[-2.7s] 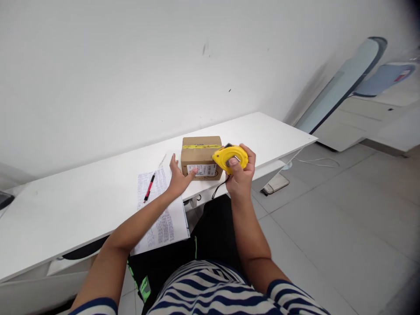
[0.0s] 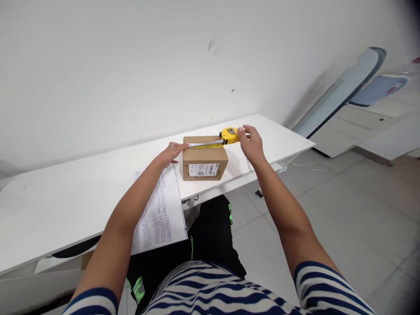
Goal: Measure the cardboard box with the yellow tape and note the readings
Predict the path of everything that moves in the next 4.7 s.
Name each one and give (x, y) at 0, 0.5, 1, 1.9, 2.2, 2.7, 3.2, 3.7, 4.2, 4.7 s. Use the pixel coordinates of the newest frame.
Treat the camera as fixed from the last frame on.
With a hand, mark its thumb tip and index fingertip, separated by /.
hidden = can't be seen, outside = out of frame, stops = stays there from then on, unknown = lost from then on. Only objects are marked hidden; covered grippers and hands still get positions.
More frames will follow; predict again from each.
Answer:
red and black pen: (152, 182) (152, 182) (163, 180) (175, 179) (175, 181) (175, 181) (175, 181) (174, 181) stops
right hand: (239, 128)/(241, 127) (197, 183)/(193, 174) (155, 182)/(151, 182) (162, 179)/(174, 186) (163, 182)/(173, 189) (163, 183)/(173, 189) (163, 182)/(174, 188) (164, 182)/(175, 188) stops

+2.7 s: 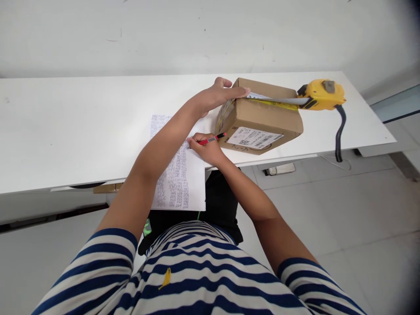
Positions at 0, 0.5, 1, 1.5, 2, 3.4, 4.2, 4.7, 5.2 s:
yellow tape measure: (323, 94) (323, 95) (322, 95) (318, 95) (317, 96) (330, 81) (328, 91) (330, 97) (284, 144)
red and black pen: (207, 141) (207, 140) (205, 141) (198, 141) (194, 142) hidden (197, 145) stops
left hand: (249, 91)/(232, 88) (250, 91)/(233, 89) (251, 91)/(236, 89) (247, 94)/(232, 85) (248, 94)/(233, 86) (244, 85)/(223, 77) (247, 86)/(224, 95) (242, 80)/(225, 97) unknown
right hand: (185, 139)/(195, 149) (185, 137)/(196, 148) (186, 138)/(198, 148) (186, 138)/(199, 148) (187, 138)/(202, 147) (315, 86)/(317, 83) (312, 107)/(337, 76) (310, 109)/(343, 81) (260, 148)/(311, 131)

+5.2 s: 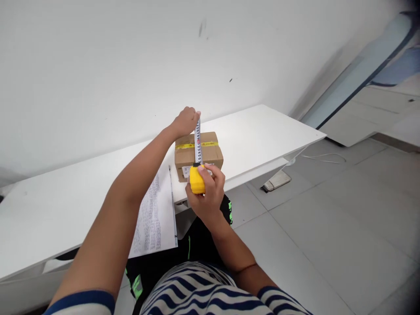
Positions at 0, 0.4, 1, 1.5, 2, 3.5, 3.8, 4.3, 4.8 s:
yellow tape measure: (197, 179) (200, 162) (207, 160) (220, 173) (240, 169) (214, 131) (221, 134) (147, 169) (137, 161)
cardboard box with yellow tape: (198, 155) (198, 155) (198, 155) (190, 153) hidden (187, 161) stops
red and black pen: (135, 196) (135, 196) (135, 196) (135, 196) (135, 196) (135, 196) (135, 196) (135, 196) (144, 192)
right hand: (192, 183)/(197, 170) (193, 165)/(201, 148) (198, 164)/(211, 150) (209, 176)/(226, 169) (234, 167)/(248, 171) (214, 133)/(221, 122) (222, 141)/(235, 124) (141, 179)/(143, 155) (157, 181)/(152, 179)

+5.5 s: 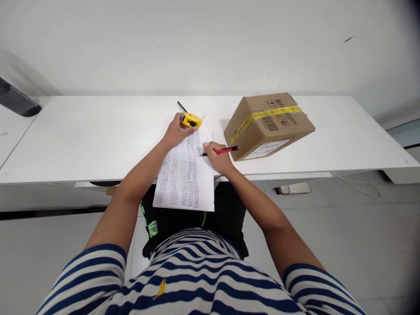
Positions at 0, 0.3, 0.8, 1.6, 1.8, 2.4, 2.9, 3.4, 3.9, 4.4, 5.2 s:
yellow tape measure: (191, 121) (193, 123) (193, 122) (194, 123) (195, 123) (193, 123) (193, 124) (182, 107) (292, 183) (412, 106) (338, 90)
red and black pen: (220, 151) (217, 151) (218, 151) (218, 151) (219, 150) (218, 150) (218, 151) (196, 155) stops
left hand: (196, 129)/(188, 117) (197, 132)/(192, 119) (196, 134)/(192, 118) (194, 133)/(191, 116) (193, 133)/(191, 117) (195, 134)/(192, 119) (196, 135)/(191, 120) (189, 124)/(169, 100) (270, 170)/(255, 174) (306, 112)/(265, 130) (265, 99)/(239, 123)
right hand: (201, 143)/(206, 154) (200, 148)/(208, 157) (201, 147)/(210, 156) (202, 147)/(212, 156) (202, 147)/(213, 155) (203, 147)/(215, 155) (202, 147)/(213, 156) (200, 150)/(208, 128) (276, 207)/(348, 172) (362, 107)/(416, 68) (327, 80)/(328, 73)

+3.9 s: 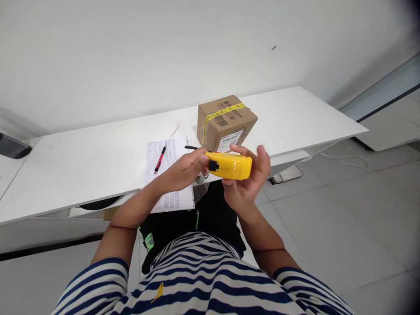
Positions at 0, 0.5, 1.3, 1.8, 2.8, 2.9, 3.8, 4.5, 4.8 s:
yellow tape measure: (229, 165) (292, 95) (264, 90) (264, 91) (270, 88) (270, 89) (281, 114) (236, 124) (242, 140)
left hand: (205, 159)/(212, 166) (232, 112)/(214, 131) (214, 107)/(202, 129) (210, 106)/(200, 130) (211, 113)/(203, 126) (211, 113)/(204, 126) (212, 68)/(209, 78) (221, 92)/(216, 98) (239, 85)/(234, 90)
right hand: (222, 187)/(257, 148) (266, 102)/(293, 70) (255, 85)/(259, 78) (257, 83)/(261, 79) (260, 81)/(272, 79) (257, 83)/(270, 81) (257, 124)/(283, 102) (229, 121)/(237, 107) (229, 143)/(252, 134)

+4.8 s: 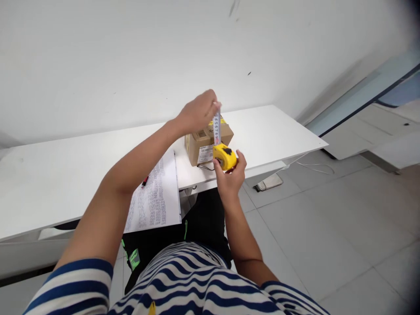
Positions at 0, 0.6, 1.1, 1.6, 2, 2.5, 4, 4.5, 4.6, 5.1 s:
yellow tape measure: (225, 157) (237, 171) (242, 171) (222, 172) (254, 143) (242, 131) (233, 127) (233, 133) (233, 131) (235, 130)
cardboard box with yellow tape: (207, 143) (200, 134) (205, 151) stops
red and black pen: (145, 182) (145, 182) (145, 182) (145, 182) (145, 182) (145, 182) (145, 182) (145, 182) (145, 182) (124, 203)
left hand: (220, 108)/(216, 112) (201, 147)/(195, 118) (193, 169)/(178, 143) (210, 166)/(198, 174) (185, 127)/(178, 137) (189, 135)/(179, 147) (193, 135)/(187, 146) (194, 144)/(186, 146) (194, 144)/(186, 143) (193, 145)/(183, 129)
right hand: (214, 159)/(234, 150) (227, 170)/(244, 169) (238, 170)/(254, 171) (216, 182)/(229, 162) (245, 153)/(265, 128) (242, 140)/(243, 120) (237, 117)/(236, 124) (182, 185)/(172, 173) (167, 186)/(154, 177) (154, 187)/(155, 185)

